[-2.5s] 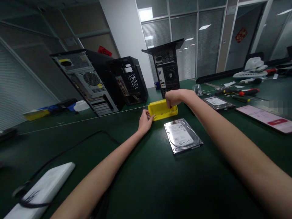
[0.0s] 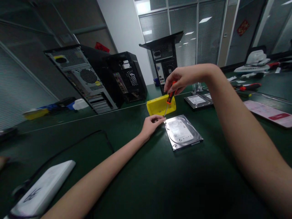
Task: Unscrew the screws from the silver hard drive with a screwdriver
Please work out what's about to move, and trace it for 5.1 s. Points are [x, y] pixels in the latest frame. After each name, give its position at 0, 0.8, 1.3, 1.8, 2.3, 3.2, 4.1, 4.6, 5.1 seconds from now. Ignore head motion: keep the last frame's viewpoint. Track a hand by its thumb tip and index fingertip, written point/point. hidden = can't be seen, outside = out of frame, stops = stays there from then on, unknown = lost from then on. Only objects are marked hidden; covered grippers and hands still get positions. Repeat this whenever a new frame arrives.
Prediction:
left hand: [166, 120]/[165, 119] [163, 120]/[165, 120] [163, 120]/[164, 120] [163, 120]/[164, 121] [162, 118]/[162, 119] [157, 124]/[159, 124] [158, 123]/[159, 123] [155, 130]/[156, 130] [156, 130]/[158, 129]
right hand: [170, 94]/[165, 94] [171, 92]/[167, 93] [171, 93]/[167, 94] [170, 95]/[166, 94] [169, 96]/[164, 94] [164, 92]/[161, 89] [165, 94]/[163, 92] stops

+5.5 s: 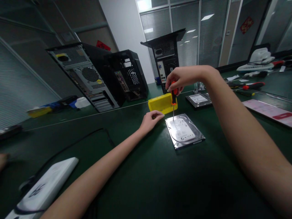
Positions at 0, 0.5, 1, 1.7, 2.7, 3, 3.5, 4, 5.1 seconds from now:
left hand: [164, 116]/[164, 116] [166, 119]/[167, 119] [165, 119]/[167, 118] [165, 120]/[165, 119] [164, 119]/[165, 120] [164, 120]/[165, 119] [165, 120]/[165, 119] [165, 122]/[168, 120] [164, 123]/[167, 120]

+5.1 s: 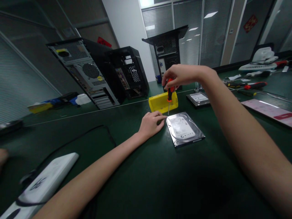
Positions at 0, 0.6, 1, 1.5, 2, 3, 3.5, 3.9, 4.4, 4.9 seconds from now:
red and black screwdriver: [170, 96] [166, 97] [166, 98] [166, 98] [166, 98] [166, 98] [166, 98] [163, 98] [162, 99] [161, 99]
right hand: [167, 89]/[164, 88] [163, 92]/[160, 89] [163, 91]/[160, 89] [163, 92]/[160, 90] [162, 93]/[159, 90] [162, 92]/[159, 90] [163, 92]/[160, 90] [160, 93]/[157, 91] [159, 94]/[153, 91] [157, 93]/[152, 90]

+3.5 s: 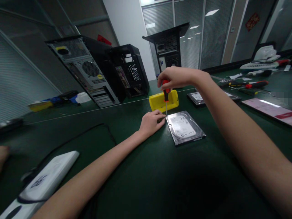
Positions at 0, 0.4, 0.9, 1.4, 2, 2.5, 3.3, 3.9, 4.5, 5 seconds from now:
red and black screwdriver: [167, 97] [164, 97] [162, 98] [162, 98] [161, 98] [162, 97] [159, 98] [160, 97] stops
right hand: [163, 90]/[160, 89] [160, 91]/[158, 90] [159, 92]/[153, 89] [158, 92]/[153, 89] [155, 89]/[153, 89] [152, 90]/[155, 88] [150, 89]/[152, 89] [152, 86]/[155, 86] [154, 85]/[156, 86] [154, 84]/[157, 85]

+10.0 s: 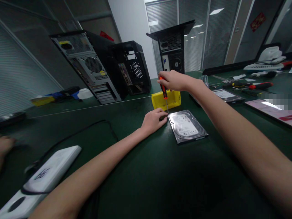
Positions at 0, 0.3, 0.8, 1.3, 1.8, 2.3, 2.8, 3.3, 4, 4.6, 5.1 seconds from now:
red and black screwdriver: [165, 94] [165, 94] [165, 94] [165, 94] [169, 90] [169, 89] [169, 90] [166, 92] [166, 95] stops
left hand: [167, 118]/[168, 115] [167, 118]/[169, 115] [167, 118]/[169, 115] [167, 117]/[169, 115] [169, 115]/[170, 115] [168, 115]/[170, 115] [168, 115]/[168, 115] [167, 112]/[168, 114] [167, 117]/[169, 115] [166, 116]/[169, 114] [166, 115]/[170, 114]
right hand: [158, 82]/[160, 83] [158, 81]/[160, 83] [158, 82]/[160, 83] [159, 81]/[161, 83] [162, 76]/[165, 79] [162, 76]/[165, 79] [162, 77]/[165, 80] [160, 81]/[162, 83] [160, 85]/[163, 86] [160, 87]/[162, 86] [162, 89]/[159, 85]

